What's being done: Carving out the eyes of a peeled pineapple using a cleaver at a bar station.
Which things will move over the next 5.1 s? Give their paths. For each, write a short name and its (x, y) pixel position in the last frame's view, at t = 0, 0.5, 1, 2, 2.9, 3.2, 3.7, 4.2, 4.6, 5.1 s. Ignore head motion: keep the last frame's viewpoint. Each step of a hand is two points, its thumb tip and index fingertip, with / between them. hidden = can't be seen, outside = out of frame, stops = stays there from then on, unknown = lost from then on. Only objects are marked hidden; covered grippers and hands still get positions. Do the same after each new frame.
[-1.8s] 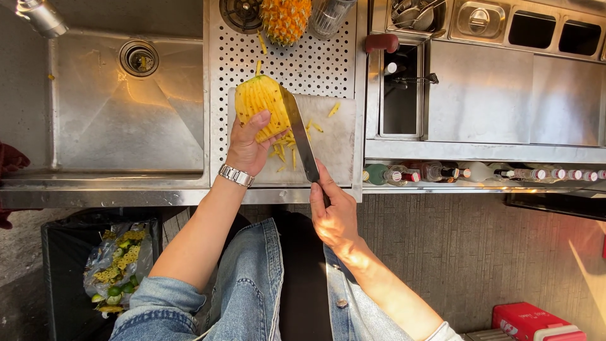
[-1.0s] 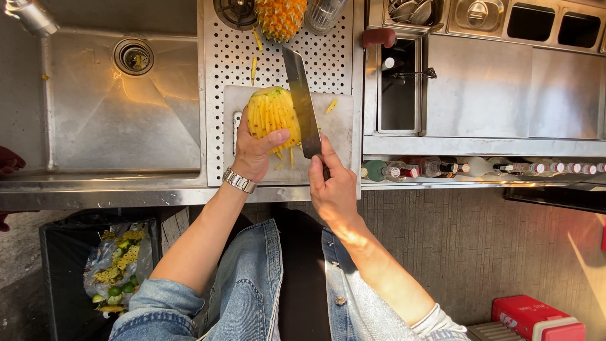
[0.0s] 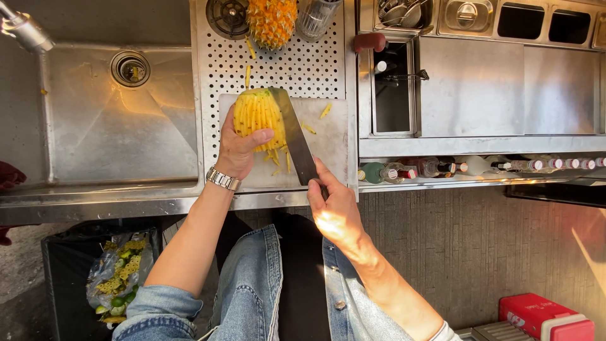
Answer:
peeled yellow pineapple: (259, 118) (231, 94) (249, 107) (263, 113) (272, 125) (270, 125) (270, 126) (263, 124) (263, 123) (268, 131)
steel cleaver: (294, 138) (296, 180) (292, 133) (302, 132) (303, 106) (302, 125) (305, 123) (299, 131) (295, 134) (297, 114)
left hand: (270, 133)/(257, 100) (221, 97)/(234, 79) (232, 119)/(257, 97) (255, 123)/(273, 108) (269, 132)/(281, 116) (268, 131)/(279, 115) (260, 132)/(273, 113) (260, 136)/(268, 110) (268, 135)/(264, 108) (282, 143)/(271, 108)
right hand: (312, 185)/(313, 157) (320, 220)/(319, 189) (308, 192)/(314, 153) (311, 186)/(316, 157) (312, 154)/(313, 128) (313, 171)/(314, 143) (310, 167)/(320, 136) (314, 187)/(316, 159) (312, 187)/(315, 159) (308, 168)/(311, 139)

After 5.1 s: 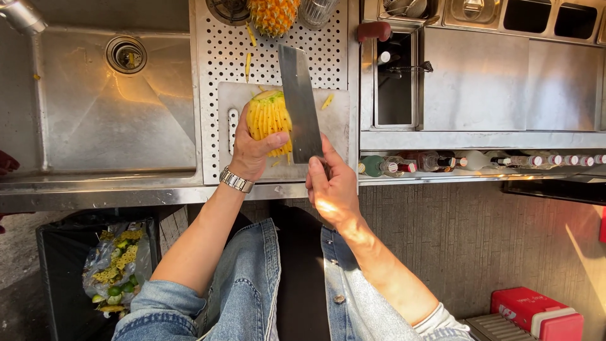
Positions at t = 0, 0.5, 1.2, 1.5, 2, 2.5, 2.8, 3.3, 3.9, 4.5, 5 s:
peeled yellow pineapple: (270, 123) (273, 129) (262, 120) (263, 121) (273, 133) (267, 126) (257, 109) (255, 102) (259, 107) (264, 110) (246, 101)
steel cleaver: (300, 106) (304, 102) (300, 119) (301, 123) (302, 101) (300, 111) (294, 121) (292, 118) (292, 106) (290, 98) (288, 131)
left hand: (284, 136)/(273, 98) (288, 142)/(274, 103) (279, 142)/(259, 90) (281, 143)/(260, 92) (290, 156)/(272, 105) (278, 139)/(261, 103) (257, 118)/(258, 98) (266, 112)/(255, 87) (279, 121)/(255, 85) (284, 133)/(259, 81) (263, 118)/(239, 72)
right hand: (310, 161)/(314, 132) (315, 153)/(317, 124) (316, 171)/(319, 143) (316, 171)/(316, 145) (317, 147)/(315, 124) (309, 162)/(316, 135) (314, 176)/(317, 150) (310, 175)/(314, 148) (307, 163)/(313, 137) (309, 155)/(313, 126) (309, 183)/(310, 155)

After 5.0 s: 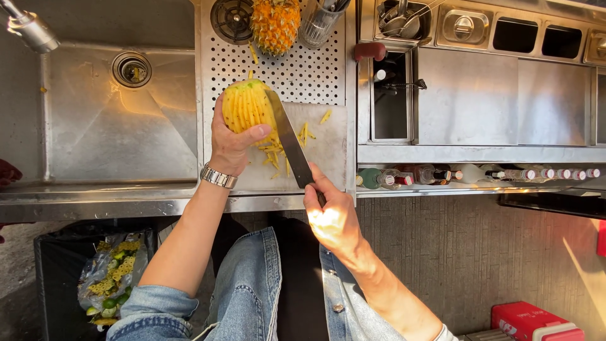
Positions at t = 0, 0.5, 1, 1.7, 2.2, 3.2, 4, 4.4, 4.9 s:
peeled yellow pineapple: (250, 112) (235, 95) (252, 105) (270, 119) (268, 122) (264, 130) (271, 134) (275, 142) (268, 137)
steel cleaver: (289, 140) (308, 158) (293, 131) (307, 106) (301, 128) (302, 126) (307, 127) (304, 112) (312, 121)
left hand: (266, 128)/(244, 85) (214, 107)/(234, 80) (245, 113)/(262, 93) (274, 129)/(280, 106) (272, 129)/(272, 111) (270, 140)/(262, 112) (282, 146)/(271, 117) (286, 153)/(275, 120) (273, 152)/(265, 113)
right hand: (309, 190)/(310, 163) (327, 212)/(331, 176) (310, 191)/(316, 156) (314, 166)/(321, 133) (314, 177)/(318, 149) (315, 176)/(319, 149) (317, 173)/(321, 149) (313, 157)/(315, 132) (321, 173)/(324, 147)

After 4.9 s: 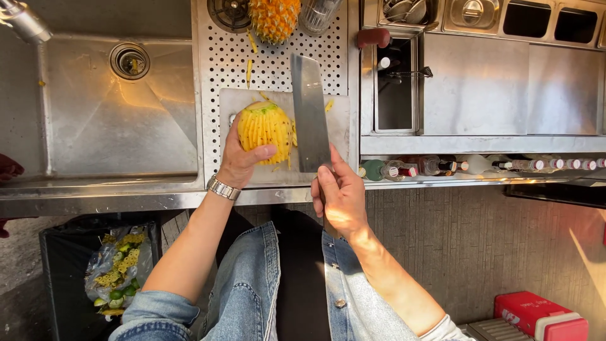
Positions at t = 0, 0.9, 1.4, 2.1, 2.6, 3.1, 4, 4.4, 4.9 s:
peeled yellow pineapple: (265, 133) (263, 129) (277, 146) (264, 136) (255, 111) (255, 110) (254, 109) (259, 113) (264, 116)
steel cleaver: (311, 115) (302, 131) (304, 102) (310, 105) (289, 131) (289, 133) (285, 111) (285, 107) (291, 111)
left hand: (271, 148)/(262, 107) (270, 146)/(263, 104) (285, 163)/(278, 120) (259, 141)/(269, 122) (258, 120)/(261, 102) (259, 118)/(258, 101) (266, 123)/(255, 91) (271, 130)/(259, 92) (277, 136)/(266, 92)
right hand: (320, 169)/(323, 142) (317, 178)/(320, 153) (316, 146)/(312, 123) (320, 165)/(325, 139) (306, 184)/(309, 156) (306, 185)/(309, 156) (302, 167)/(307, 137) (301, 163)/(305, 132) (307, 163)/(312, 133)

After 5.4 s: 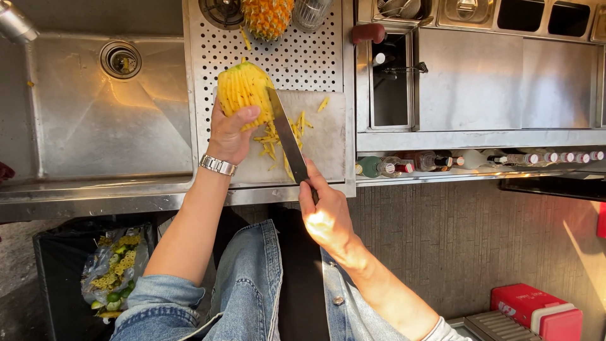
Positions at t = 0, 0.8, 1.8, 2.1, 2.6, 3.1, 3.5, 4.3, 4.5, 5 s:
peeled yellow pineapple: (245, 96) (249, 98) (266, 111) (265, 111) (268, 121) (253, 112) (257, 113) (271, 130) (271, 126) (258, 123)
steel cleaver: (287, 137) (289, 121) (299, 106) (296, 113) (314, 99) (291, 117) (296, 120) (299, 96) (309, 95) (297, 114)
left hand: (253, 111)/(242, 84) (238, 102)/(255, 84) (264, 115)/(277, 103) (262, 115)/(275, 103) (263, 127)/(270, 102) (252, 121)/(258, 97) (258, 122)/(260, 97) (275, 135)/(275, 108) (271, 133)/(270, 109) (257, 137)/(256, 101)
right hand: (304, 187)/(306, 158) (305, 183)/(312, 147) (306, 165)/(314, 133) (310, 168)/(315, 137) (320, 150)/(330, 118) (305, 172)/(307, 142) (308, 173)/(312, 144) (309, 146)/(312, 117) (316, 148)/(319, 122) (312, 169)/(315, 142)

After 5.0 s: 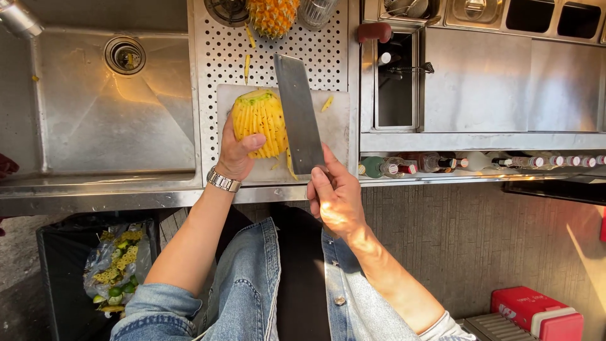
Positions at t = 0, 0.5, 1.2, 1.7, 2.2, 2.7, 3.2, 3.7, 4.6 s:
peeled yellow pineapple: (259, 124) (261, 122) (270, 129) (276, 136) (257, 114) (252, 106) (252, 108) (267, 118) (262, 117)
steel cleaver: (299, 116) (299, 120) (304, 115) (319, 84) (295, 125) (291, 134) (290, 135) (290, 103) (286, 112)
left hand: (259, 138)/(258, 102) (264, 137)/(260, 94) (274, 145)/(269, 103) (278, 147)/(272, 114) (249, 118)/(260, 102) (249, 109)/(256, 96) (250, 109)/(256, 97) (273, 125)/(270, 105) (270, 128)/(264, 98)
right hand: (314, 171)/(318, 144) (313, 173)/(318, 145) (316, 166)/(319, 140) (324, 137)/(328, 108) (311, 181)/(316, 153) (305, 185)/(310, 157) (303, 186)/(308, 157) (300, 157)/(309, 127) (304, 163)/(307, 129)

